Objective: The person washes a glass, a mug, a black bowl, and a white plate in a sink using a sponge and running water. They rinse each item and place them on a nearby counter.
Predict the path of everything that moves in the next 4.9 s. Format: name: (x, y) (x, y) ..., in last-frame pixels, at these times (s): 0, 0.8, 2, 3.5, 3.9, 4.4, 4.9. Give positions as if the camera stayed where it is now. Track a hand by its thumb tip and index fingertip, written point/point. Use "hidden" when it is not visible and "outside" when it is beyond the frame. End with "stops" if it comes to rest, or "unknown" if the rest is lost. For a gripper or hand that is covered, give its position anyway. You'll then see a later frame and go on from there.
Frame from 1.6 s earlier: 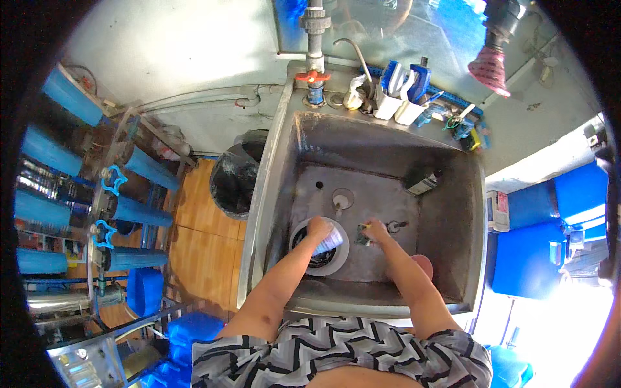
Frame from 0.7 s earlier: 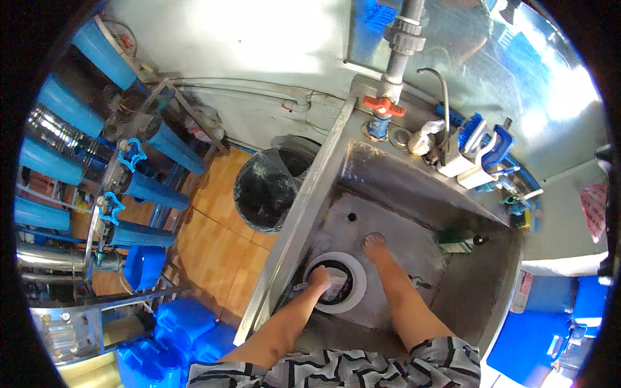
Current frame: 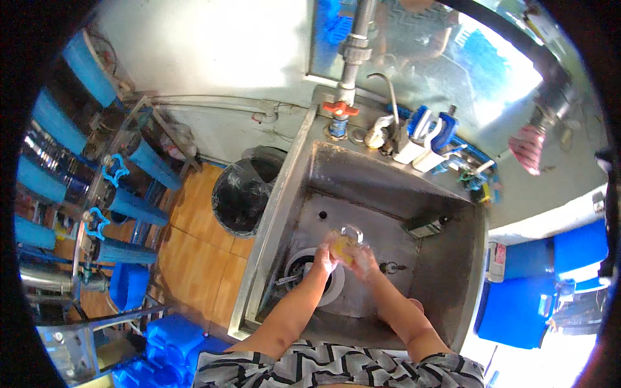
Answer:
clear glass mug: (343, 242) (350, 254) (366, 252) (370, 247) (379, 269) (372, 269) (352, 252)
yellow and green sponge: (341, 249) hidden (387, 235) (397, 248) (387, 249) (401, 260) (400, 312)
left hand: (329, 239)/(337, 234) (343, 238)/(345, 244) (346, 232)/(356, 232) (356, 229)/(356, 231) (370, 239)/(373, 242) (371, 242)/(368, 248) (345, 231)/(344, 236)
right hand: (341, 254)/(345, 247) (337, 272)/(334, 264) (384, 223)/(378, 227) (399, 247)/(404, 238) (390, 237)/(394, 239) (409, 248)/(405, 251) (397, 301)/(396, 294)

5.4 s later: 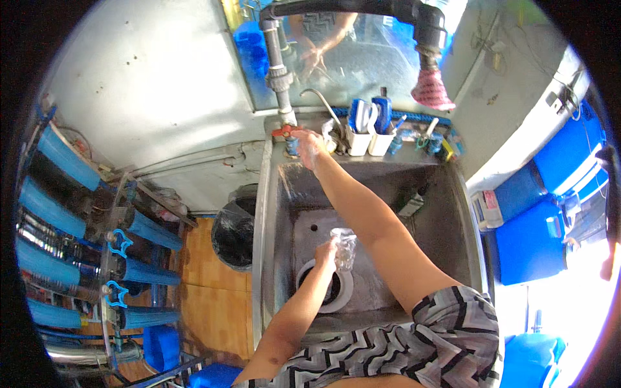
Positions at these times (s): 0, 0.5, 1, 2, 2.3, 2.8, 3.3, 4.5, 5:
clear glass mug: (343, 248) (363, 231) (368, 223) (376, 226) (374, 222) (366, 224) (362, 212) (364, 236) (367, 221)
left hand: (336, 237)/(337, 244) (365, 221)/(363, 230) (363, 210)/(365, 215) (334, 210)/(350, 217) (334, 220)/(348, 227) (348, 227)/(359, 234) (350, 209)/(353, 207) (356, 221)/(370, 224) (353, 212)/(358, 216)
right hand: (291, 135)/(295, 130) (394, 182)/(371, 173) (362, 217)/(361, 215) (378, 219)/(387, 198) (374, 215)/(386, 195) (365, 220)/(381, 199) (374, 214)/(385, 216) (359, 234)/(363, 229) (358, 226)/(381, 202)

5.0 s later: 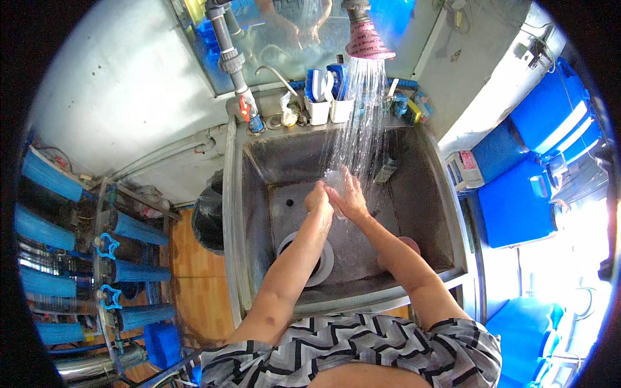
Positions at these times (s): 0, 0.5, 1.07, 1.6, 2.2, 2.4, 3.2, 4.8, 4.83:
clear glass mug: (336, 189) (348, 183) (340, 194) (337, 209) (343, 173) (347, 170) (353, 174) (400, 227) (402, 225)
white striped mug: (305, 262) (305, 262) (306, 260) (303, 261) (337, 214) (344, 208) (344, 207) (336, 189) (338, 190)
left hand: (321, 181)/(327, 185) (307, 185)/(310, 189) (310, 253)/(307, 250) (311, 258)/(297, 255) (337, 204)/(334, 205) (340, 193)/(331, 188) (342, 193)/(335, 182) (310, 189)/(325, 184) (313, 189)/(328, 185)
right hand: (326, 194)/(348, 169) (342, 181)/(359, 159) (340, 184)/(349, 165) (338, 195)/(344, 176) (339, 178)/(363, 132) (352, 148)/(359, 138) (343, 169)/(381, 131) (408, 208)/(391, 199) (409, 211)/(397, 195)

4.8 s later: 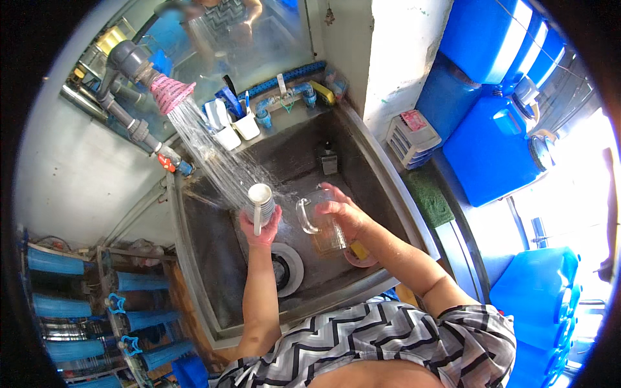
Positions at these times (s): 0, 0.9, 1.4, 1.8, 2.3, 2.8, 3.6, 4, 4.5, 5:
clear glass mug: (324, 222) (445, 181) (444, 190) stops
white striped mug: (260, 204) (263, 216) (268, 204) (274, 197) (281, 222) (270, 203) (259, 191) (259, 205) (258, 204) (254, 191)
metal spoon: hidden (268, 274) hidden hidden hidden hidden hidden hidden (287, 255) (271, 222)
left hand: (245, 207)/(260, 198) (266, 215)/(237, 202) (252, 203)/(257, 199) (254, 200)/(263, 198) (276, 220)/(277, 208) (254, 193)/(266, 189) (265, 223)/(274, 227) (284, 269)/(283, 272) (288, 259)/(282, 265) (261, 178)/(273, 177)
right hand: (321, 208)/(317, 189) (442, 179)/(472, 159) (435, 193)/(462, 181) (433, 184)/(464, 172) (286, 234)/(261, 209) (274, 214)/(262, 202) (257, 208)/(267, 174) (260, 217)/(270, 172) (255, 196)/(268, 171) (239, 183)/(255, 150)

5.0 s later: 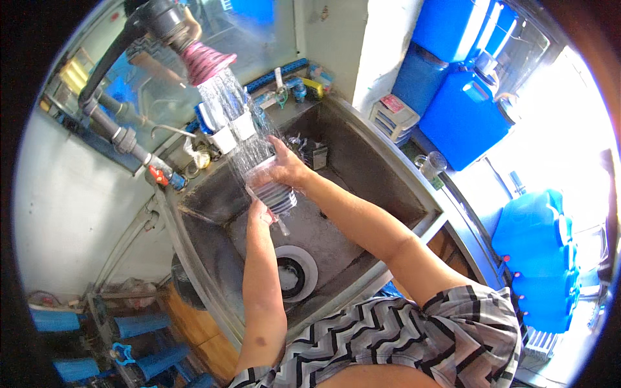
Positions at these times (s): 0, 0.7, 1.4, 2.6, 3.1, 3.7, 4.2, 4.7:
white striped mug: (272, 187) (285, 207) (450, 169) (470, 185) stops
metal spoon: (280, 224) (267, 231) (250, 207) (267, 224) (286, 215) (282, 201) (267, 193) (296, 227)
black bowl: (288, 276) (288, 276) (288, 276) (288, 276) (288, 276) (288, 276) (290, 271) (276, 223)
left hand: (263, 181)/(274, 179) (262, 184)/(267, 179) (257, 206)/(264, 209) (264, 218)/(269, 222) (284, 205)/(291, 210) (268, 237)/(274, 238) (283, 285)/(280, 287) (272, 237)/(270, 231)
right hand: (257, 180)/(262, 148) (287, 182)/(274, 194) (450, 166)/(457, 140) (469, 166)/(482, 175) (273, 206)/(272, 199) (257, 178)/(261, 185) (261, 191)/(268, 198) (286, 239)/(282, 232)

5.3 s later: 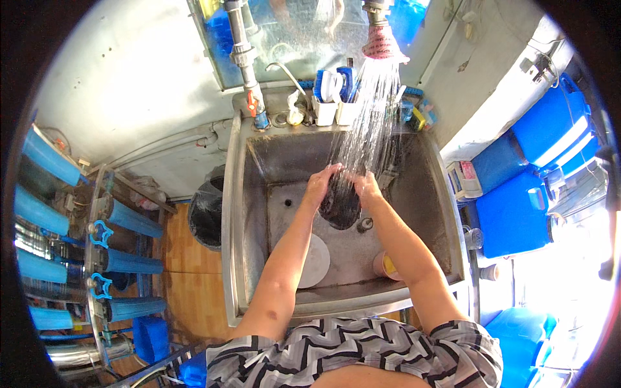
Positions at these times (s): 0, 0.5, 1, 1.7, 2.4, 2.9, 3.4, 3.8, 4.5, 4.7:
metal spoon: (355, 178) (344, 178) hidden hidden hidden (326, 169) hidden hidden hidden hidden
black bowl: (341, 201) (336, 205) (356, 181) (346, 186) (351, 185) (340, 200) (340, 206) (333, 201) (344, 201) (331, 193)
left hand: (330, 168)/(339, 165) (333, 168)/(333, 163) (347, 176)/(347, 166) (329, 179)/(326, 176) (330, 171)/(337, 165) (323, 172)/(337, 172) (314, 194)/(319, 199) (314, 194)/(304, 196) (340, 209)/(334, 191) (357, 207)/(355, 194)
right hand: (348, 173)/(347, 169) (335, 179)/(338, 178) (374, 164)/(375, 163) (365, 161)/(363, 161) (371, 159)/(366, 160) (324, 175)/(324, 181) (321, 168)/(342, 178) (350, 182)/(347, 191) (366, 183)/(357, 189) (364, 180)/(358, 187)

